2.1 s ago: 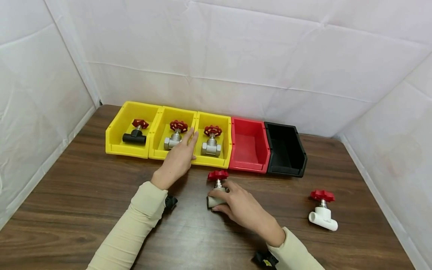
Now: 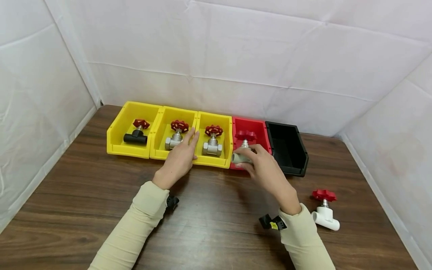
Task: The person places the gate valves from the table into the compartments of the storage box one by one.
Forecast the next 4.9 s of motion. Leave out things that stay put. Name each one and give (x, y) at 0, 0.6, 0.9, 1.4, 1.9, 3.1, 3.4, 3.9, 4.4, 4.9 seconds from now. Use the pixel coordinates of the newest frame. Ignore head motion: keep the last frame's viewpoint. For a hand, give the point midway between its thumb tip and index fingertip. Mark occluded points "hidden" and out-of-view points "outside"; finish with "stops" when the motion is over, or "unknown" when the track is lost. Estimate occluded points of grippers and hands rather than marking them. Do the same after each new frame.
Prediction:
gray plastic gate valve with red handwheel: (245, 149) (250, 138) (248, 139) (246, 143) stops
right hand: (238, 159) (243, 149) (241, 150) (239, 151) (240, 152) (246, 150) (261, 157) (283, 170) (304, 190) (313, 200)

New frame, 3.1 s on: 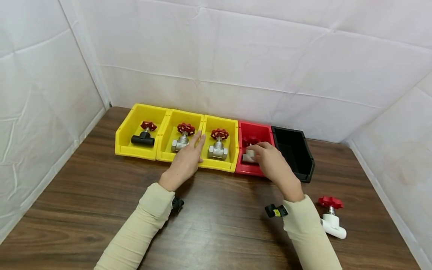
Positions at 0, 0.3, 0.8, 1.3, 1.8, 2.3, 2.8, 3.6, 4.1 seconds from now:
white plastic gate valve with red handwheel: (331, 217) (331, 217) (331, 217) (331, 217) (331, 217) (332, 216) (331, 216) (329, 208) (315, 186)
right hand: (252, 154) (266, 161) (289, 175) (310, 196) (319, 206) (320, 216) (318, 220) (320, 214) (307, 194)

